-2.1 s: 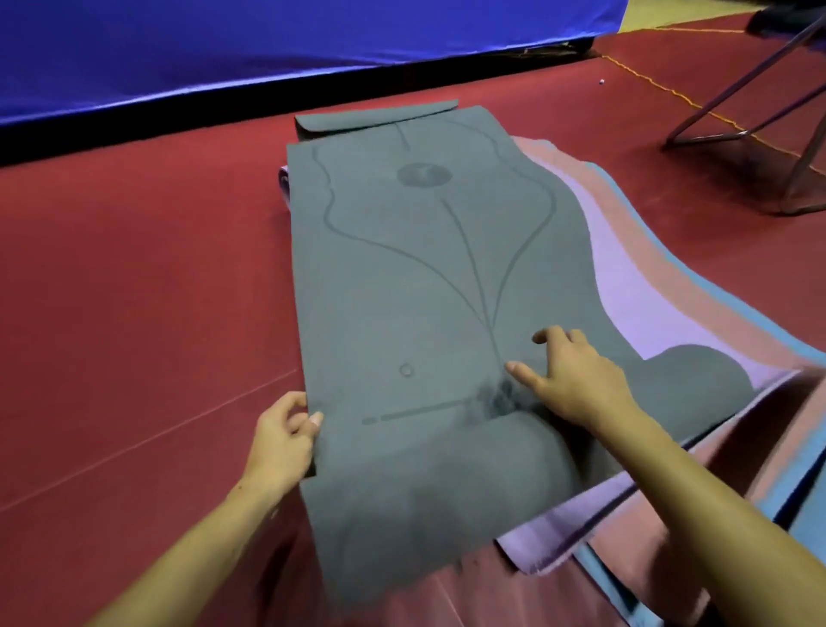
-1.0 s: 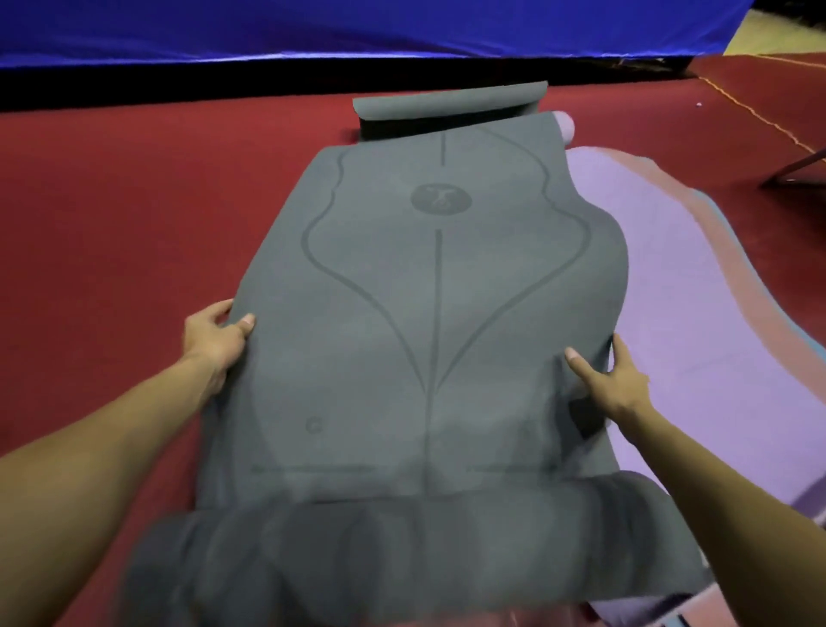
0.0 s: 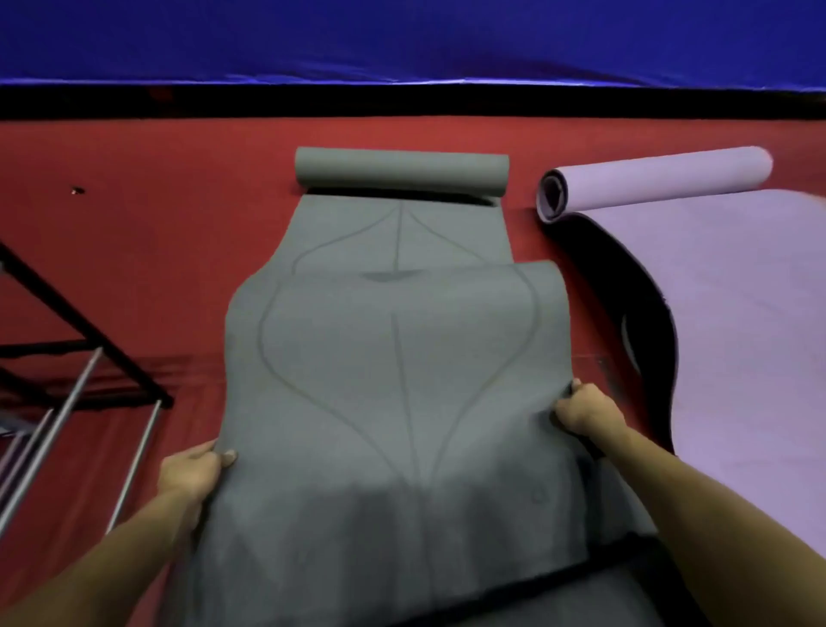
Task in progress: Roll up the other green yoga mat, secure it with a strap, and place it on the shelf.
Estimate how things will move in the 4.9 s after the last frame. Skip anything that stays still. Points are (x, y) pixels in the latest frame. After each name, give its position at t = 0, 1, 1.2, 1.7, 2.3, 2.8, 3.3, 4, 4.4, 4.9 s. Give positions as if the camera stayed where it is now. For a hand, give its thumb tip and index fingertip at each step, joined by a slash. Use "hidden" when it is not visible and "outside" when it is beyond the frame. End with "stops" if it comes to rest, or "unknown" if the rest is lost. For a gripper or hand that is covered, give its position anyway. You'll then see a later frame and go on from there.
gray-green yoga mat: (400, 343) (447, 400) (444, 414) (443, 448) (440, 481) (443, 500) (442, 505) (443, 541) (444, 536) (441, 524)
left hand: (238, 465)/(229, 449) (362, 499)/(354, 469) outside/(370, 625) outside outside outside outside outside outside outside
right hand: (554, 406)/(568, 398) (544, 520)/(537, 486) outside outside outside outside outside outside outside outside

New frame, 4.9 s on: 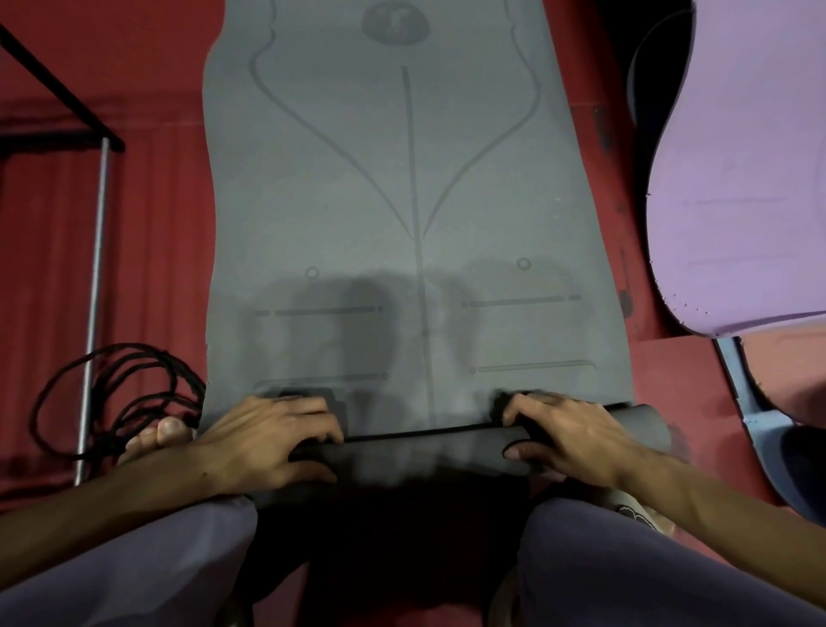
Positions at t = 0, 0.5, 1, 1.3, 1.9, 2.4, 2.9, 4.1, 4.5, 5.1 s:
gray-green yoga mat: (413, 217) (413, 212) (413, 211) (412, 207) (409, 188) (406, 167) (401, 163) (403, 139) (396, 148) (395, 155)
left hand: (340, 475)/(341, 441) (325, 465)/(344, 416) (324, 429)/(337, 390) (326, 443)/(332, 391) (317, 387)/(314, 357) (310, 359)/(325, 344) (333, 379)/(320, 330) (295, 362)/(299, 292) (288, 381)/(303, 326) (284, 376)/(297, 320)
right hand: (507, 450)/(509, 417) (504, 420)/(506, 402) (503, 433)/(507, 396) (496, 395)/(503, 360) (496, 373)/(515, 361) (495, 356)/(492, 325) (497, 329)/(508, 324) (494, 332)/(504, 281) (491, 361)/(483, 304) (490, 356)/(490, 307)

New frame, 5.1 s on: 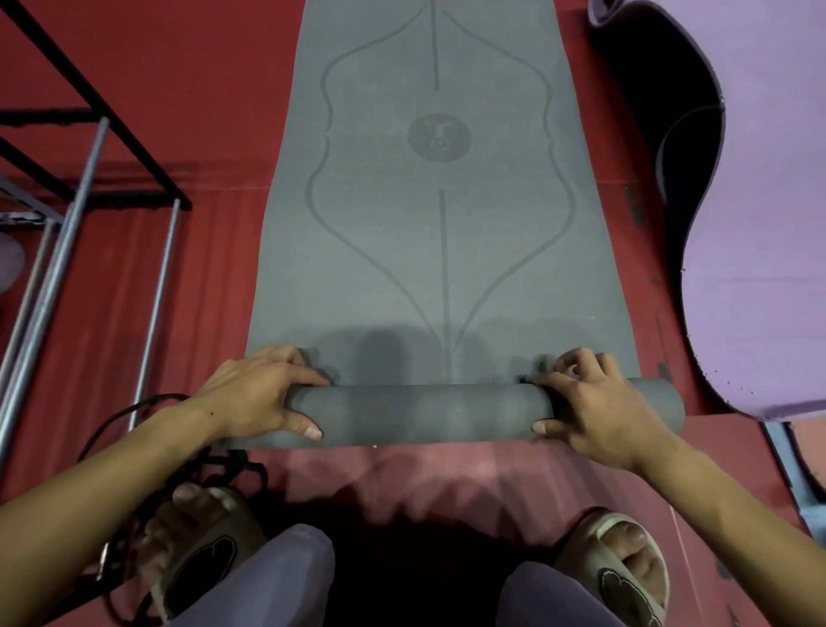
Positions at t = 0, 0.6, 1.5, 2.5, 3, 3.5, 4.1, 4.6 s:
gray-green yoga mat: (444, 230) (444, 223) (443, 215) (442, 211) (443, 199) (445, 206) (446, 228) (445, 219)
left hand: (324, 437)/(338, 378) (323, 393)/(355, 361) (359, 416)/(350, 351) (352, 369)/(350, 318) (343, 381)/(328, 314) (326, 392)/(350, 327) (316, 422)/(340, 357) (319, 374)/(332, 335)
right hand: (529, 428)/(528, 375) (531, 391)/(540, 365) (512, 393)/(536, 349) (519, 357)/(534, 334) (529, 371)/(535, 329) (530, 387)/(534, 347) (521, 421)/(511, 353) (523, 376)/(511, 343)

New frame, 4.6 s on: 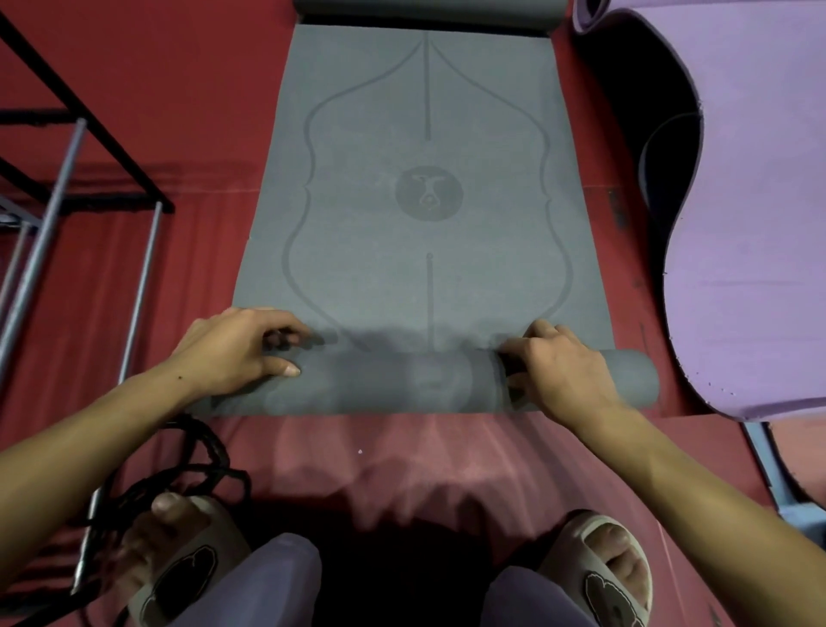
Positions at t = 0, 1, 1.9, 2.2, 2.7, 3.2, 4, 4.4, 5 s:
gray-green yoga mat: (430, 222) (427, 210) (428, 207) (428, 222) (429, 240) (428, 233) (428, 226) (428, 220) (428, 215)
left hand: (303, 378)/(315, 339) (331, 405)/(316, 327) (314, 381)/(313, 313) (326, 405)/(327, 342) (315, 438)/(328, 374) (317, 391)/(331, 344) (316, 353)/(349, 326) (312, 325)/(338, 314) (352, 361)/(334, 313)
right hand: (508, 379)/(496, 346) (462, 374)/(496, 329) (476, 369)/(505, 313) (483, 385)/(507, 335) (490, 406)/(508, 357) (489, 366)/(508, 341) (476, 381)/(505, 339) (479, 354)/(507, 323) (481, 339)/(508, 312)

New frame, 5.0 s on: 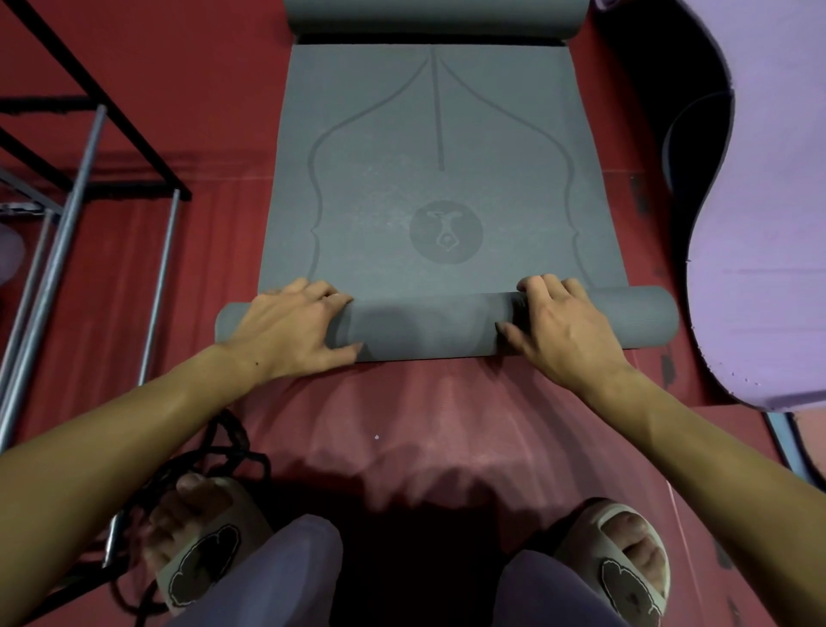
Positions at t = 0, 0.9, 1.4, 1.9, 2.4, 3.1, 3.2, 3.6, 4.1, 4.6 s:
gray-green yoga mat: (447, 200) (446, 193) (447, 214) (449, 238) (450, 227) (449, 218) (448, 217) (448, 209) (447, 204) (446, 199)
left hand: (370, 347)/(351, 300) (337, 355)/(337, 283) (335, 396)/(357, 334) (338, 424)/(371, 362) (343, 361)/(354, 320) (350, 348)/(371, 320) (359, 360)/(374, 315) (369, 380)/(368, 302) (367, 349)/(356, 296) (362, 335)/(360, 289)
right hand: (499, 327)/(526, 300) (536, 338)/(518, 275) (519, 384)/(510, 321) (537, 419)/(513, 345) (531, 365)/(524, 322) (517, 343)/(523, 319) (496, 354)/(523, 325) (478, 371)/(515, 302) (495, 340)/(530, 304) (498, 338)/(526, 284)

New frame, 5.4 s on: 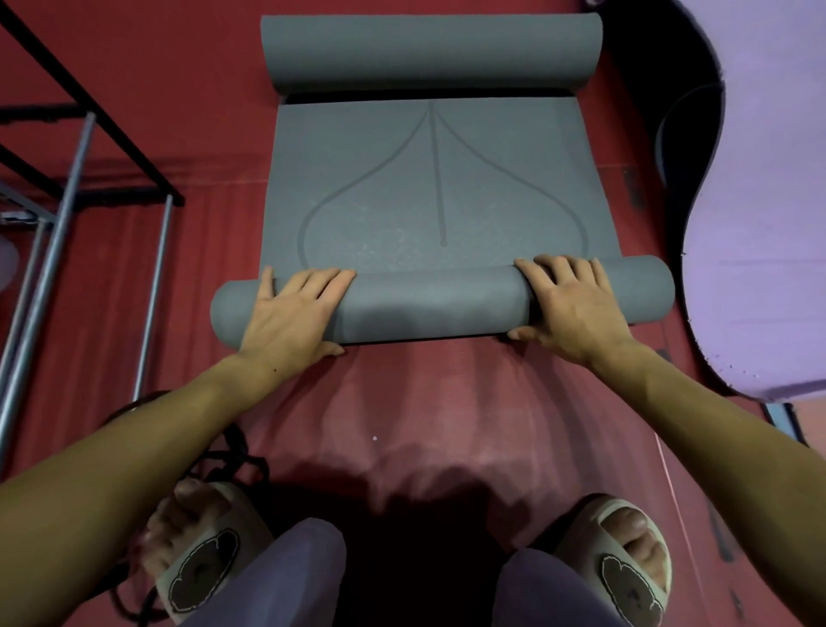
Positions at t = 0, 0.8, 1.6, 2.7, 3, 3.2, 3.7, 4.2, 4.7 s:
gray-green yoga mat: (439, 191) (443, 248) (440, 228) (440, 217) (439, 216) (439, 213) (438, 208) stops
left hand: (339, 360)/(344, 271) (327, 413)/(371, 333) (332, 345)/(343, 296) (364, 343)/(352, 282) (360, 350)/(344, 284) (361, 342)/(348, 282) (368, 331)/(345, 270) (355, 338)/(337, 265) (338, 340)/(338, 264)
right hand: (500, 340)/(522, 265) (511, 395)/(503, 327) (507, 334)/(498, 299) (492, 340)/(509, 281) (493, 334)/(516, 287) (494, 325)/(514, 284) (496, 305)/(517, 278) (487, 326)/(514, 265) (507, 332)/(516, 259)

